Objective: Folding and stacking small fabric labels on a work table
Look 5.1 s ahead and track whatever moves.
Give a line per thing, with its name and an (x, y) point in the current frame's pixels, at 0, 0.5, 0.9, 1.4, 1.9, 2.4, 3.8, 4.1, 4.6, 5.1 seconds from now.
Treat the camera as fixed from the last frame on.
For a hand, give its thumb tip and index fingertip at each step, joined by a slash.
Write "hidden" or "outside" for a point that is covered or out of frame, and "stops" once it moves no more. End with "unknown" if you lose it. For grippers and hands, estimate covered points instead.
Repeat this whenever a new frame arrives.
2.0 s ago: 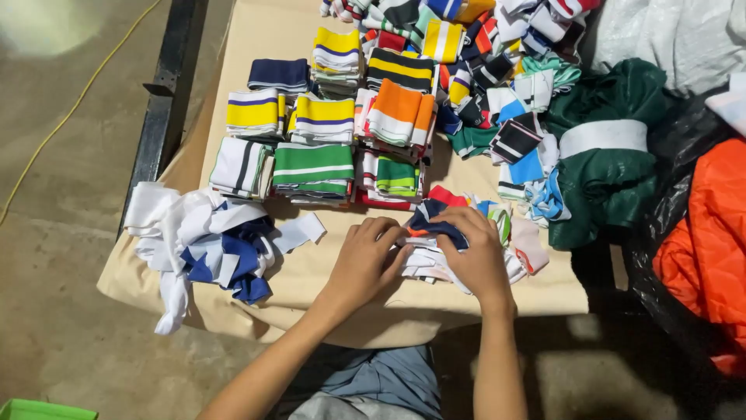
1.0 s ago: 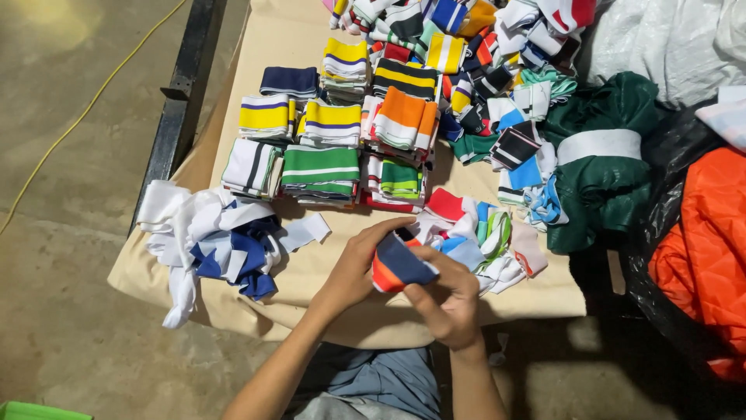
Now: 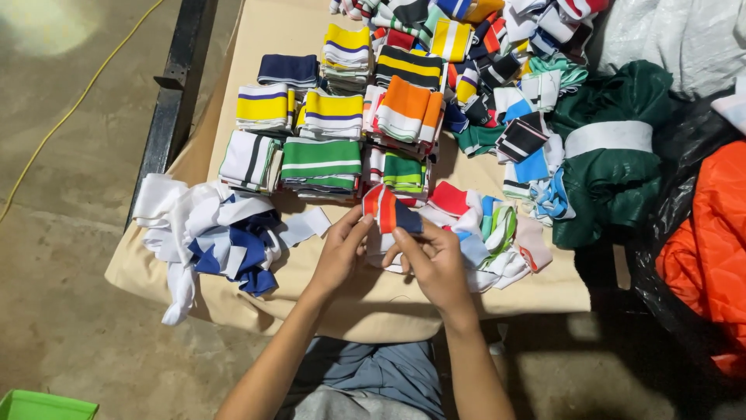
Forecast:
navy label with orange and red stripes: (390, 212) (435, 158) (393, 218) (402, 210) (397, 225) (388, 237) (371, 234) (379, 234) (381, 238) (374, 231)
left hand: (369, 219)/(381, 206) (404, 235)/(406, 248) (380, 218)/(399, 231) (385, 216)/(403, 234) (397, 225)/(402, 246) (390, 241)/(396, 253) (368, 220)/(380, 260) (377, 222)/(391, 254) (381, 247)/(372, 256) (369, 229)/(369, 218)
right hand: (391, 230)/(386, 246) (465, 155)/(444, 155) (399, 236)/(386, 243) (411, 222)/(398, 240) (394, 248)/(387, 274) (422, 237)/(390, 257) (380, 244)/(377, 232) (373, 249)/(371, 238) (385, 242)/(386, 204) (385, 234)/(385, 224)

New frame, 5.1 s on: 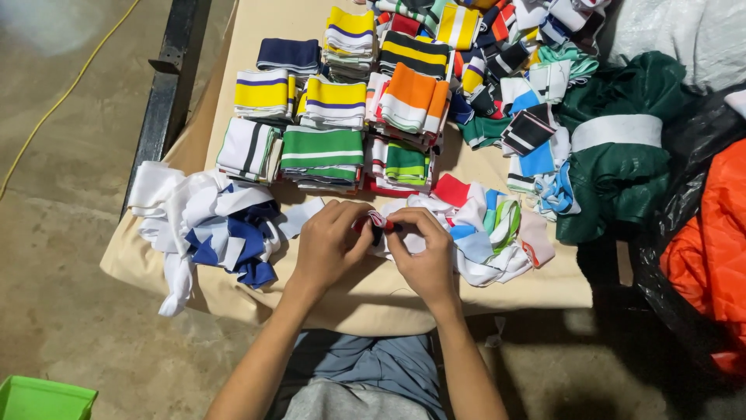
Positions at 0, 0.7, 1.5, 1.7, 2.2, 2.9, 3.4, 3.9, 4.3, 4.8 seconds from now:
navy label with orange and red stripes: (377, 224) (380, 223) (410, 180) (416, 167) (407, 165) (409, 159) (403, 160) stops
left hand: (371, 222)/(372, 211) (370, 232)/(373, 217) (396, 185)/(395, 179) (406, 180)/(405, 157) (397, 190)/(397, 154) (403, 207)/(402, 159) (409, 208)/(407, 179) (404, 203)/(403, 169) (406, 254)/(400, 227) (387, 218)/(391, 228)
right hand: (388, 227)/(388, 218) (392, 226)/(392, 217) (425, 184)/(432, 183) (429, 171)/(429, 166) (410, 185)/(421, 163) (413, 182)/(408, 158) (414, 183)/(415, 169) (410, 180)/(412, 165) (400, 243)/(411, 216) (404, 231)/(407, 222)

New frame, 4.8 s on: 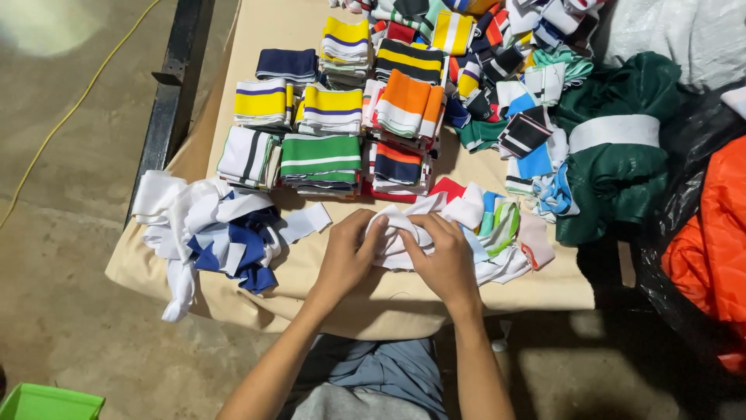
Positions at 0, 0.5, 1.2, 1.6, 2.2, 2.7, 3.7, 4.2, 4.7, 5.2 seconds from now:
white label with yellow and black end: (399, 233) (395, 229) (421, 236) (412, 225) (406, 242) (399, 240) (410, 243) hidden hidden hidden
red label with white edge: (448, 189) (448, 189) (448, 189) (448, 189) (448, 189) (448, 189) (446, 193) (406, 213) (418, 212) (430, 208)
left hand: (384, 219)/(387, 229) (363, 209)/(371, 227) (410, 255)/(411, 230) (378, 227)/(383, 220) (398, 235)/(400, 235) (404, 246)/(407, 215) (412, 238)/(410, 191) (413, 234)/(417, 244) (397, 243)/(395, 253) (389, 218)/(400, 236)
right hand: (400, 232)/(403, 222) (404, 231)/(409, 221) (447, 220)/(435, 209) (437, 224)/(432, 215) (403, 235)/(403, 230) (402, 243)/(396, 234) (453, 205)/(449, 198) (406, 209)/(399, 192) (470, 158)/(459, 153) (487, 176)/(480, 179)

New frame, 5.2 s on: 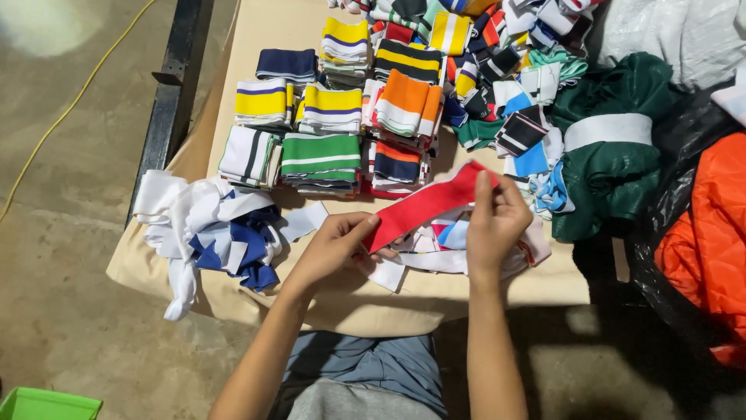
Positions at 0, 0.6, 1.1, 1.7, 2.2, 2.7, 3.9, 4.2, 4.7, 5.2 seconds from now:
red label with white edge: (427, 205) (392, 226) (393, 234) (399, 232) (392, 233) (391, 244) (385, 233) (380, 231) (385, 234) (385, 235)
left hand: (386, 216)/(398, 234) (383, 221)/(389, 240) (393, 242)/(403, 226) (397, 254)/(405, 244) (383, 228)/(395, 205) (382, 234)/(390, 196) (390, 234)/(386, 191) (375, 230)/(373, 194) (390, 239)/(386, 196) (394, 249)/(393, 202)
right hand: (482, 175)/(476, 177) (376, 250)/(377, 241) (420, 223)/(397, 239) (408, 224)/(426, 193) (409, 221)/(405, 204) (407, 219)/(392, 196) (391, 228)/(396, 195) (411, 208)/(411, 194) (402, 216)/(391, 215) (392, 224)/(399, 219)

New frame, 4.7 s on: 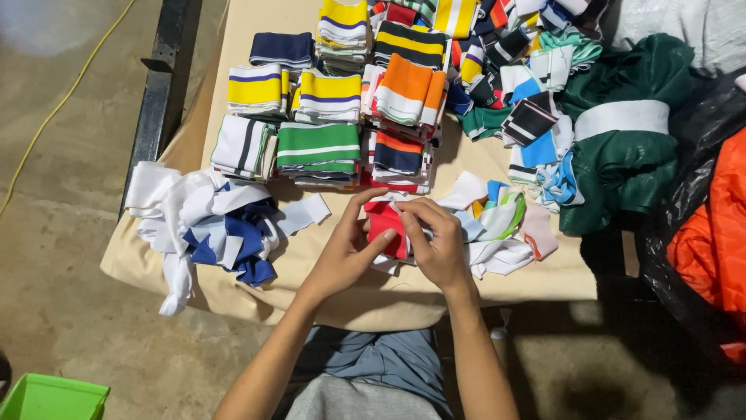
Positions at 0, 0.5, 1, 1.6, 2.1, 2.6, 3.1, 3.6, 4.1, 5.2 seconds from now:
red label with white edge: (386, 228) (386, 228) (390, 224) (401, 219) (389, 219) (382, 209) (392, 206) (399, 210) (393, 217) (379, 232)
left hand: (391, 233)/(387, 188) (395, 242)/(394, 194) (394, 237)/(379, 181) (401, 234)/(407, 227) (372, 220)/(373, 205) (360, 221)/(364, 205) (374, 218)/(375, 207) (371, 218)/(382, 211) (378, 224)/(379, 197) (371, 230)/(375, 205)
right hand: (403, 209)/(392, 208) (393, 217)/(400, 211) (411, 219)/(414, 211) (413, 217)/(437, 182) (387, 233)/(396, 195) (400, 210)/(401, 199) (417, 200)/(416, 199) (429, 200)/(426, 194) (406, 207)/(410, 203) (391, 226)/(393, 203)

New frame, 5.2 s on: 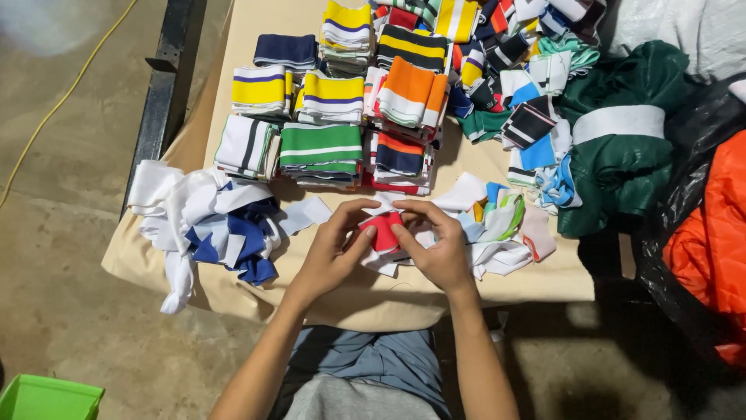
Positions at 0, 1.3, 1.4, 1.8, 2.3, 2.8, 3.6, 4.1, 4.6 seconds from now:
red label with white edge: (381, 230) (398, 151) (399, 150) (396, 157) stops
pink and white label: hidden hidden hidden (441, 226) (422, 217) (458, 205) (447, 209) (461, 161) (453, 143)
small heap of mixed labels: (490, 226) (490, 226) (490, 226) (469, 226) (442, 243) (433, 236) (441, 248) stops
left hand: (373, 229)/(377, 204) (385, 183)/(388, 156) (398, 189)/(401, 164) (416, 253)/(413, 226) (424, 261)/(419, 212) (393, 232)/(398, 224) (422, 250)/(419, 233) (437, 252)/(436, 246) (455, 213)/(343, 114)
right hand: (392, 225)/(395, 202) (405, 171)/(406, 154) (409, 171)/(406, 156) (438, 254)/(472, 203) (430, 223)/(427, 211) (478, 218)/(476, 212) (461, 216)/(477, 198) (477, 171)/(523, 119) (478, 147)/(544, 44)

